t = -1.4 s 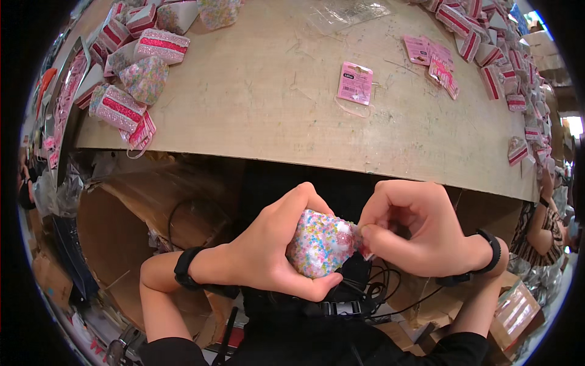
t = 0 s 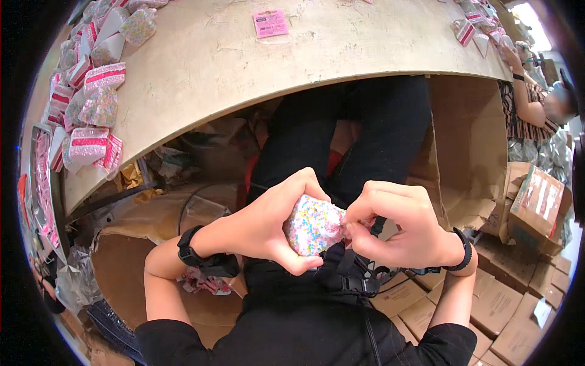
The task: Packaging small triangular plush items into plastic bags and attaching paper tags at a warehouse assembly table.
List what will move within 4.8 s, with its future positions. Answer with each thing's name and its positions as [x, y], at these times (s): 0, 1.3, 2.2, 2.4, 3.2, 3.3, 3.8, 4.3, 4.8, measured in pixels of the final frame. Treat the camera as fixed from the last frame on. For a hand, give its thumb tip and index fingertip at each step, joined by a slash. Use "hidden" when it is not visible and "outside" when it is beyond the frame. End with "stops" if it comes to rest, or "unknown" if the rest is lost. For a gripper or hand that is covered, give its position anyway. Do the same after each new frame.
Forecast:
sequined cake-slice plush: [314, 226] [328, 232] [110, 91] [225, 130] hidden hidden hidden hidden hidden
pink paper tag: [270, 24] [270, 24] [270, 24] [270, 24] [273, 34] [269, 35] outside outside outside
left hand: [315, 262]/[325, 203] [326, 256]/[330, 216] [135, 75]/[110, 79] [238, 169]/[181, 106] [179, 195]/[173, 157] [186, 151]/[189, 115] [232, 8]/[234, 3] [248, 5]/outside [225, 8]/outside
right hand: [352, 230]/[356, 221] [355, 248]/[368, 232] [361, 356]/outside [309, 228]/[305, 134] [280, 42]/[282, 20] [276, 39]/[277, 23] outside outside outside

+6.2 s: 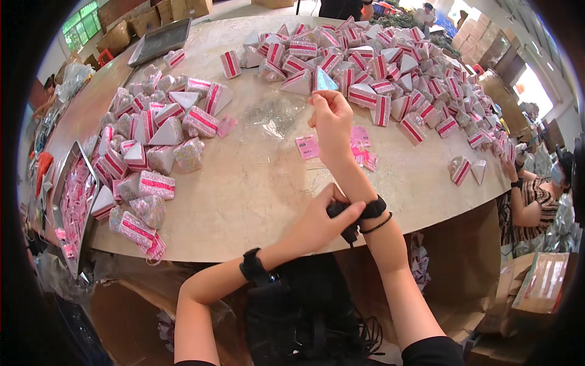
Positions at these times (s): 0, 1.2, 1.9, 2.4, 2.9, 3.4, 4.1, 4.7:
pink paper tag: [307, 146] hidden [308, 143] [301, 158] [298, 147] [300, 147] [313, 154] [324, 175]
left hand: [359, 204]/[348, 205] [282, 132]/[284, 138] [305, 162]/[300, 147] [304, 167]/[296, 152] [301, 154]/[293, 139] [302, 154]/[297, 136] [319, 165]/[313, 135] [311, 163]/[304, 139]
right hand: [318, 96]/[316, 95] [318, 138]/[317, 135] [321, 141]/[323, 140] [325, 137]/[324, 138] [330, 135]/[330, 134] [323, 139]/[323, 137] [328, 143]/[328, 146] [321, 140]/[315, 140]

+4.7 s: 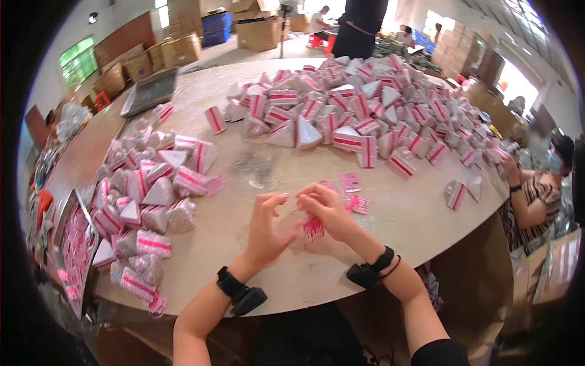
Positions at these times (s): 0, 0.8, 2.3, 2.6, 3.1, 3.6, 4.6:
sequined cake-slice plush: [181, 216] [181, 216] [181, 216] [154, 218] [226, 169] [282, 201] [282, 195]
pink paper tag: [314, 227] hidden [322, 213] [320, 219] [319, 232] [319, 227] [328, 212]
left hand: [299, 217]/[290, 195] [293, 215]/[290, 212] [260, 193]/[248, 181] [202, 211]/[180, 187] [244, 179]/[224, 152] [300, 219]/[286, 193] [299, 216]/[296, 196]
right hand: [308, 192]/[302, 193] [303, 219]/[302, 218] [309, 212]/[311, 209] [308, 216]/[309, 213] [318, 209]/[317, 205] [314, 209]/[316, 207] [313, 210]/[315, 205]

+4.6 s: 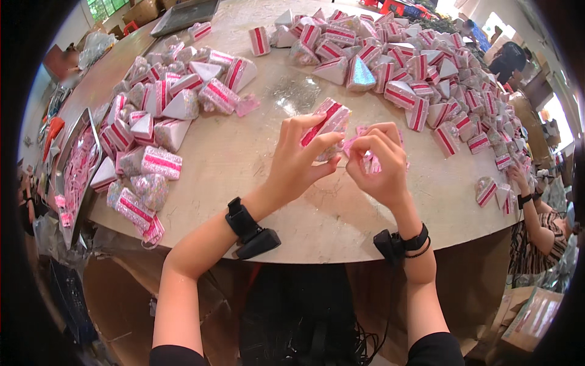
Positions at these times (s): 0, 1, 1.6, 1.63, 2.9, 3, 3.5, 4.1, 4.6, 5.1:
sequined cake-slice plush: [326, 128] [324, 134] [327, 144] [326, 144] [319, 139] [320, 140] [324, 140] [134, 334] hidden hidden
pink paper tag: [369, 162] [355, 182] [345, 188] [344, 188] [341, 181] [342, 176] [345, 170] hidden hidden hidden
left hand: [333, 159]/[339, 135] [330, 164]/[339, 142] [338, 168]/[335, 139] [337, 169]/[335, 139] [327, 161]/[331, 140] [328, 162]/[332, 140] [324, 167]/[332, 144] [139, 342]/[113, 321] [309, 221]/[311, 219] [390, 127]/[389, 125]
right hand: [352, 155]/[357, 150] [347, 155]/[347, 153] [342, 158]/[341, 158] [342, 160]/[343, 157] [341, 157]/[344, 144] [338, 154]/[343, 141] [346, 144]/[343, 150] [329, 185]/[328, 167] [303, 232]/[294, 210] [298, 240]/[281, 197]

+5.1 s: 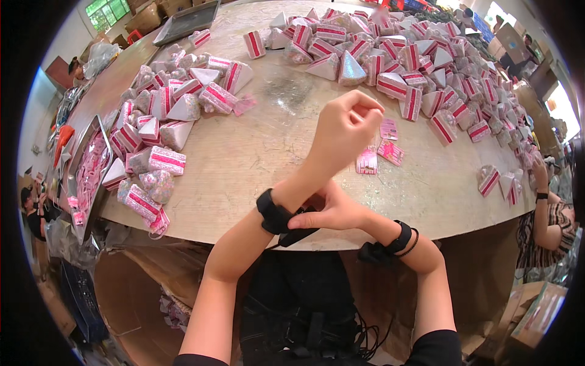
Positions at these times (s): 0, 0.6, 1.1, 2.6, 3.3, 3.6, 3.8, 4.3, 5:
pink paper tag: [338, 141] [338, 141] [338, 141] [338, 141] [338, 145] [340, 145] [343, 140] [326, 175] [328, 176]
left hand: [376, 114]/[375, 112] [347, 129]/[347, 121] [301, 158]/[307, 147] [309, 148]/[311, 151] [302, 141]/[303, 145] [303, 143]/[304, 147] unknown
right hand: [290, 226]/[275, 186] [284, 204]/[276, 194] [322, 186]/[321, 152] [348, 131]/[347, 121] [352, 141]/[352, 136] [349, 135]/[349, 130] [352, 125]/[353, 124] [320, 157]/[314, 151] [321, 163]/[317, 161]

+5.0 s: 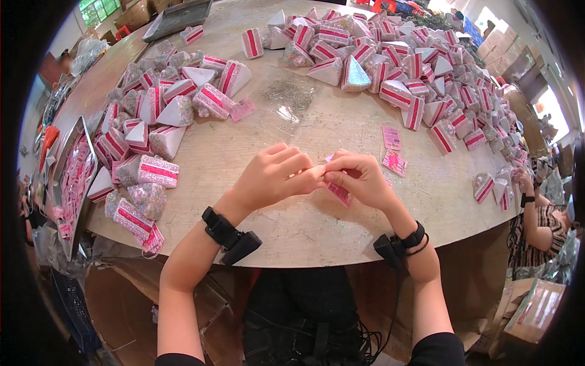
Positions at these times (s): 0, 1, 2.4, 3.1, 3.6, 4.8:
pink paper tag: [338, 190] [352, 177] [326, 189] [330, 196] [329, 192] [348, 187]
left hand: [316, 186]/[324, 172] [316, 173]/[312, 169] [312, 158]/[309, 166] [314, 164]/[310, 169] [309, 161]/[309, 172] [173, 143]/[152, 124]

